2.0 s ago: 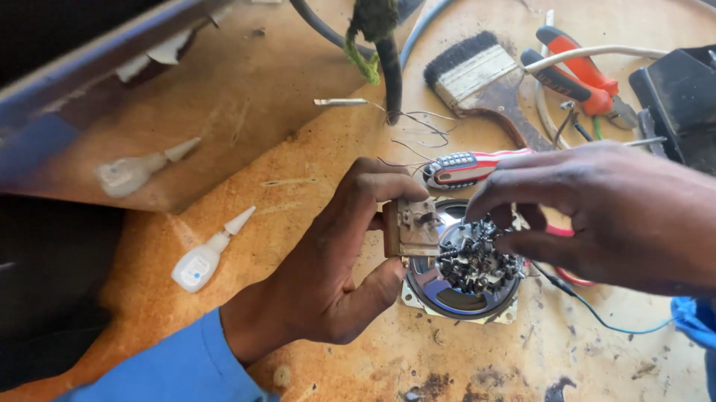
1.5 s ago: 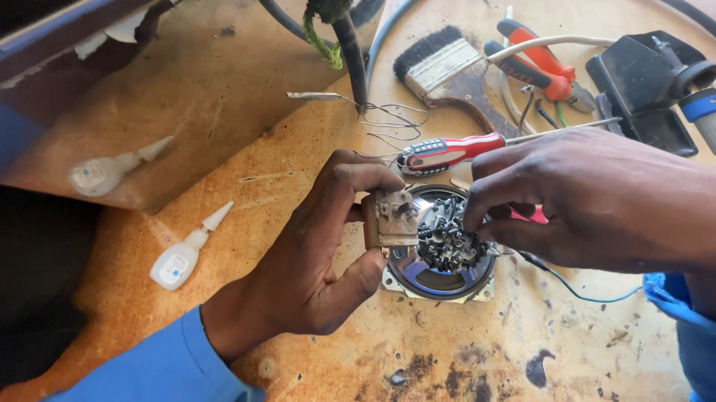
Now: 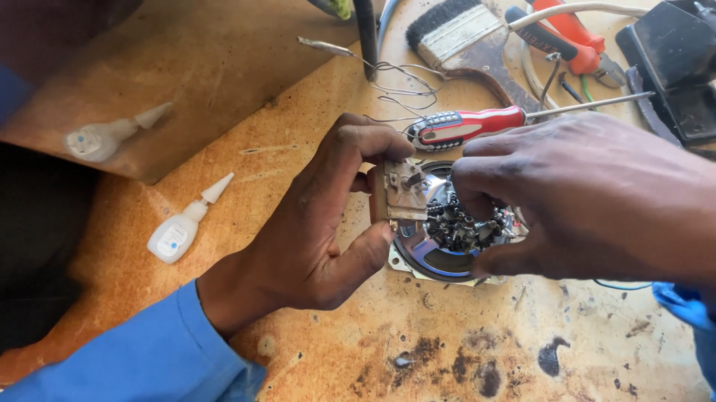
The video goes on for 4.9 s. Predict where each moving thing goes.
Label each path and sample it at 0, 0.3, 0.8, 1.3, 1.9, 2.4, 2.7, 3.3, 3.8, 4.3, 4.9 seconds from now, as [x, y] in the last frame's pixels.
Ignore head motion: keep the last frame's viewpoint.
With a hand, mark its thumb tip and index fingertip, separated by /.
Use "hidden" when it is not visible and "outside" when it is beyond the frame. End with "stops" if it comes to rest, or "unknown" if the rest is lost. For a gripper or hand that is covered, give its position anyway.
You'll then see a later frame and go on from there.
brown thermostat switch with coiled capillary wire: [399, 192] [395, 193] [388, 190] [383, 187] [387, 213] [345, 219] [336, 221] [337, 220] [328, 219] [323, 219] [314, 216]
small metal nut: hidden hidden hidden hidden [429, 201] [440, 193] [445, 191] [443, 165] [441, 180] hidden hidden
left hand: [386, 228]/[407, 154] [383, 228]/[405, 154] [380, 223]/[397, 150] [373, 226]/[391, 141] [358, 259]/[388, 157] [306, 277]/[348, 151] [299, 284]/[338, 155] [304, 270]/[337, 156] [289, 288]/[331, 152] [288, 288]/[337, 145] [292, 284]/[317, 147]
right hand: [475, 282]/[500, 219] [469, 265]/[496, 220] [482, 260]/[485, 234] [467, 256]/[481, 245] [444, 223]/[432, 202] [449, 223]/[431, 184] [459, 218]/[439, 176] [460, 174]/[450, 146] [467, 187]/[458, 162] [461, 209]/[458, 176] [443, 215]/[445, 184]

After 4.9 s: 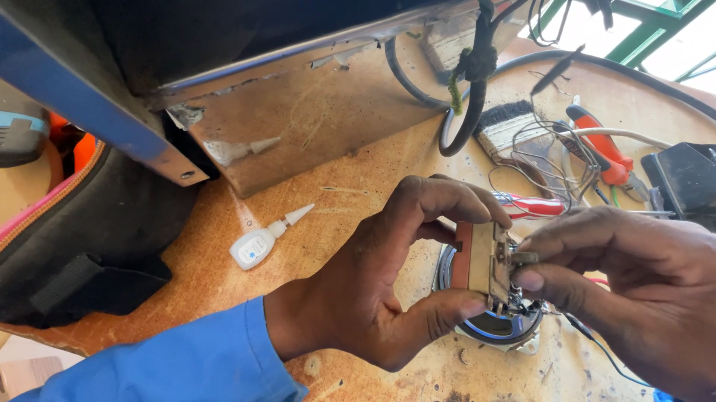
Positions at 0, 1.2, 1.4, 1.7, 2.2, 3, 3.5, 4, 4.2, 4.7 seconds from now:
brown thermostat switch with coiled capillary wire: [482, 260] [677, 245] [695, 240] outside [546, 180] [484, 197] [479, 199] [476, 196] [476, 197] [470, 198]
round speaker with screws stuck on its magnet: [492, 300] [492, 300] [492, 300] [492, 300] [492, 300] [492, 300] [492, 300] [492, 300] [492, 300] [492, 284]
left hand: [474, 303]/[478, 213] [656, 245]/[689, 218] [623, 249]/[660, 226] outside [573, 166]/[540, 157] [474, 177]/[486, 182] [469, 180]/[484, 182] [464, 176]/[480, 180] [465, 178]/[480, 182] [457, 179]/[475, 185]
right hand: [523, 280]/[527, 255] [642, 237]/[603, 250] [606, 260]/[603, 274] [628, 253]/[603, 272] [565, 264]/[551, 253] [547, 282]/[517, 240] [524, 302]/[515, 263] [524, 299]/[498, 244] [523, 301]/[498, 259] [482, 314]/[491, 246]

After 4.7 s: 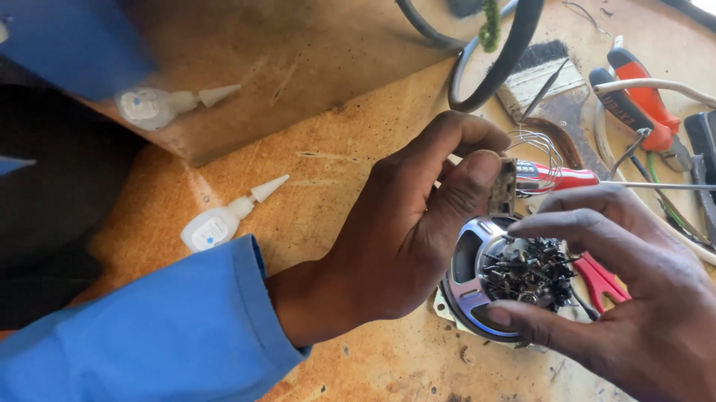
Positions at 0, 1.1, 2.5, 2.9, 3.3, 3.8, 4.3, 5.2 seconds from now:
brown thermostat switch with coiled capillary wire: [501, 185] [500, 192] [506, 189] [506, 190] [511, 191] [515, 190] [515, 191] [524, 196]
round speaker with screws stuck on its magnet: [503, 278] [500, 279] [501, 277] [501, 277] [501, 277] [512, 278] [517, 280] [524, 281]
left hand: [489, 160]/[505, 162] [491, 162]/[500, 169] [498, 166]/[505, 159] [497, 167]/[508, 158] [509, 167]/[512, 154] [518, 168]/[515, 149] [518, 169]/[515, 150] [532, 173]/[522, 154]
right hand: [492, 318]/[509, 235] [513, 271]/[511, 240] [532, 243]/[519, 239] [536, 246]/[519, 234] [526, 303]/[515, 240] [507, 316]/[518, 245] [560, 293]/[524, 237] [532, 332]/[525, 234]

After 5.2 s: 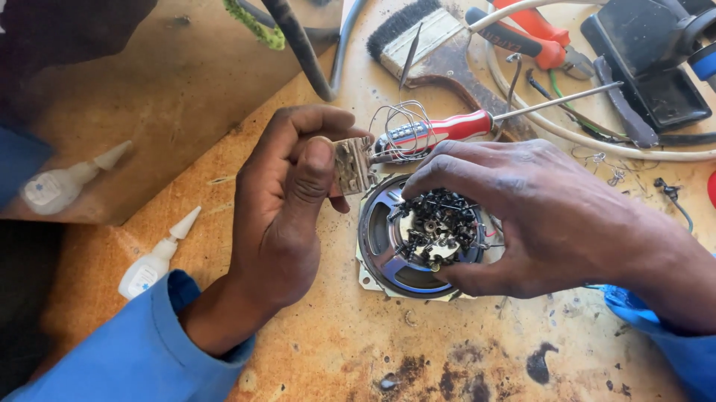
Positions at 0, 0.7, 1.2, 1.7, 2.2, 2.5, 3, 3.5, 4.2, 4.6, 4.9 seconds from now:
brown thermostat switch with coiled capillary wire: [350, 166] [344, 168] [349, 166] [344, 165] [353, 171] [354, 175] [357, 176] [362, 176] [350, 174] stops
round speaker with screws stuck on its magnet: [421, 237] [416, 241] [414, 241] [392, 248] stops
left hand: [322, 147]/[352, 126] [313, 151]/[346, 127] [318, 148]/[348, 124] [314, 147]/[345, 122] [327, 156]/[352, 134] [326, 154]/[351, 136] [330, 158]/[351, 135] [337, 157]/[356, 135] [321, 153]/[347, 134] stops
right hand: [445, 281]/[409, 193] [433, 260]/[409, 206] [459, 269]/[412, 196] [436, 299]/[420, 209] [407, 226]/[416, 226] [442, 279]/[405, 208] [444, 197]/[423, 205] [440, 269]/[441, 238] [431, 238]/[429, 243] [441, 241]/[424, 235] [433, 244]/[434, 241]

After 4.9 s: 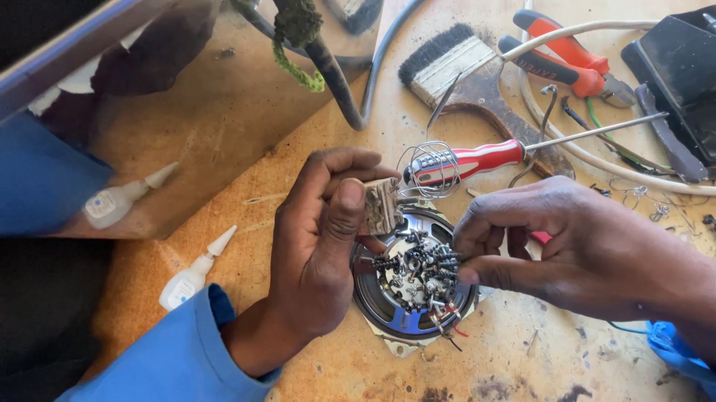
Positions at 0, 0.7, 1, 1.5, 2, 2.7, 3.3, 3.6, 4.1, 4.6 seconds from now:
long silver bolt: hidden hidden hidden hidden hidden hidden [446, 294] [451, 278] [437, 255] [439, 254]
right hand: [457, 278]/[458, 273] [463, 319]/[424, 232] [450, 314]/[424, 244] [444, 315]/[474, 267] [443, 314]/[473, 278] [442, 305]/[461, 299] [453, 306]/[471, 288] [456, 277]/[453, 275] [457, 284]/[455, 264] [428, 295]/[433, 256]

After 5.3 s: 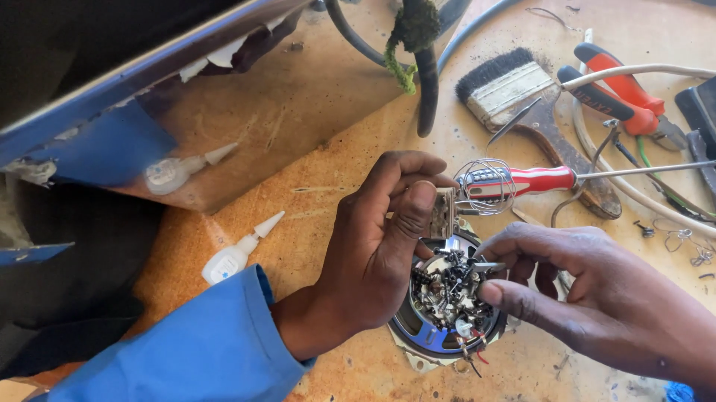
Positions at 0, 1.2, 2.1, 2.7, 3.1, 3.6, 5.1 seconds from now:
brown thermostat switch with coiled capillary wire: [440, 213] [444, 215] [444, 215] [443, 215] [438, 213] [434, 216] [428, 202]
round speaker with screws stuck on its magnet: [445, 295] [445, 295] [445, 295] [445, 295] [445, 295] [461, 287] [463, 284]
left hand: [426, 192]/[445, 169] [430, 194]/[446, 172] [432, 192]/[447, 171] [431, 193]/[444, 171] [422, 188]/[436, 166] [415, 192]/[431, 165] [405, 171]/[425, 166]
right hand: [482, 289]/[483, 284] [490, 309]/[474, 263] [472, 350]/[468, 255] [487, 347]/[462, 259] [459, 368]/[484, 246] [484, 330]/[447, 238] [490, 325]/[475, 241]

